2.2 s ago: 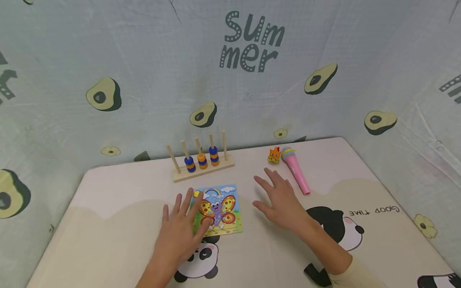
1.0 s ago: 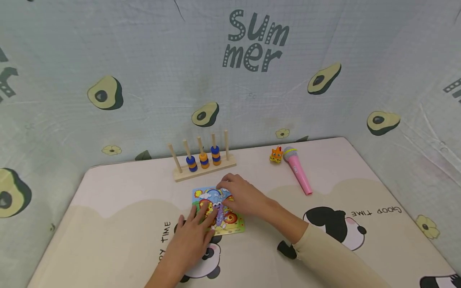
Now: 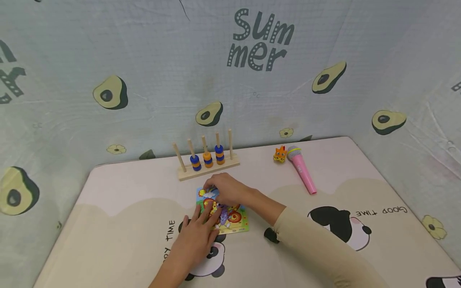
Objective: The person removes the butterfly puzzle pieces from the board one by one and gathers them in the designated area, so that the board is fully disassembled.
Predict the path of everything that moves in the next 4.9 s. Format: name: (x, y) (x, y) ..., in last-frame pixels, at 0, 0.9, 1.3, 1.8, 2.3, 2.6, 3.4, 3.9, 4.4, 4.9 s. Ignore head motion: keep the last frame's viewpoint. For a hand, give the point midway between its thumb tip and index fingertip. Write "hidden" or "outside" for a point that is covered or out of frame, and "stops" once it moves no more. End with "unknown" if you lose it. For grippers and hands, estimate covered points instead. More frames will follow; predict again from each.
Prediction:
sun puzzle piece: (206, 195) (206, 195) (205, 194) (206, 194) (206, 193) (206, 194) (206, 192) (221, 188) (240, 185) (252, 186)
right hand: (207, 195) (206, 194) (204, 195) (203, 195) (202, 196) (201, 197) (204, 194) (217, 190) (237, 188) (248, 186)

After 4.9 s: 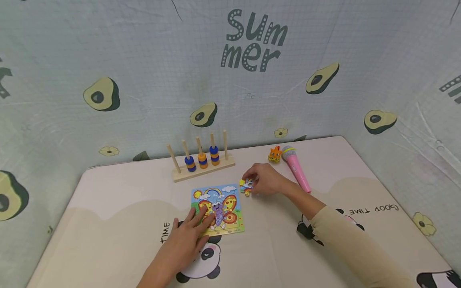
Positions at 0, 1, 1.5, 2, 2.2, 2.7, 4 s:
right hand: (243, 187) (245, 187) (245, 187) (245, 187) (245, 186) (235, 186) (210, 195)

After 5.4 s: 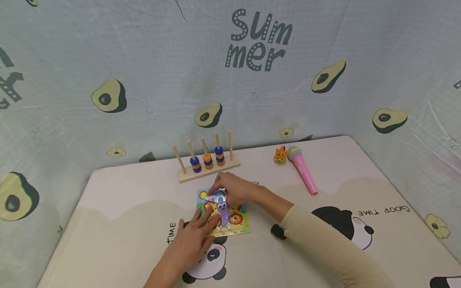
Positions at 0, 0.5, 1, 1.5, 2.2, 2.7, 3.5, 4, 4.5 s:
rainbow puzzle piece: (219, 196) (219, 195) (219, 195) (219, 195) (219, 195) (222, 192) (242, 185) (257, 183) (264, 181)
right hand: (215, 199) (214, 199) (214, 199) (213, 199) (212, 201) (216, 198) (238, 188) (253, 185) (261, 182)

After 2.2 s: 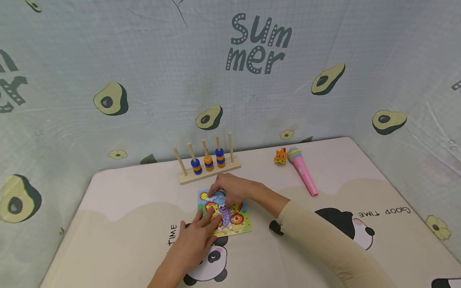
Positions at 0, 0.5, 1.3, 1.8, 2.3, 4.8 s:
rainbow puzzle piece: (220, 197) (223, 193) (243, 187) (258, 184) (265, 183) (268, 186)
right hand: (213, 203) (217, 200) (239, 190) (254, 186) (262, 184) (266, 186)

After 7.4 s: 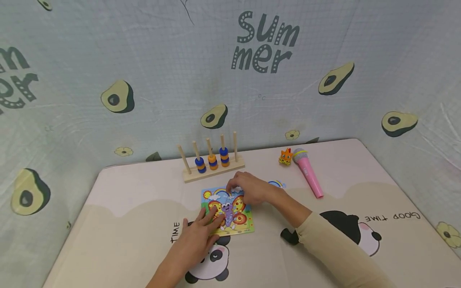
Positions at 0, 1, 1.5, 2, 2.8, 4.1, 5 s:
cloud and wing-tip puzzle piece: (237, 194) (237, 193) (242, 191) (253, 191) (268, 187) (285, 182) (286, 184)
right hand: (231, 197) (231, 194) (237, 191) (249, 188) (265, 184) (280, 180) (283, 183)

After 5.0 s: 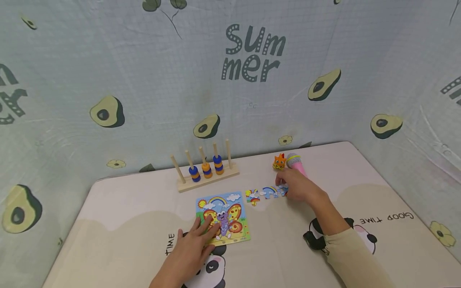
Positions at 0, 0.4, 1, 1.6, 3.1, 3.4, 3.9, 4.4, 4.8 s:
right hand: (280, 190) (281, 189) (282, 188) (275, 187) (203, 219) stops

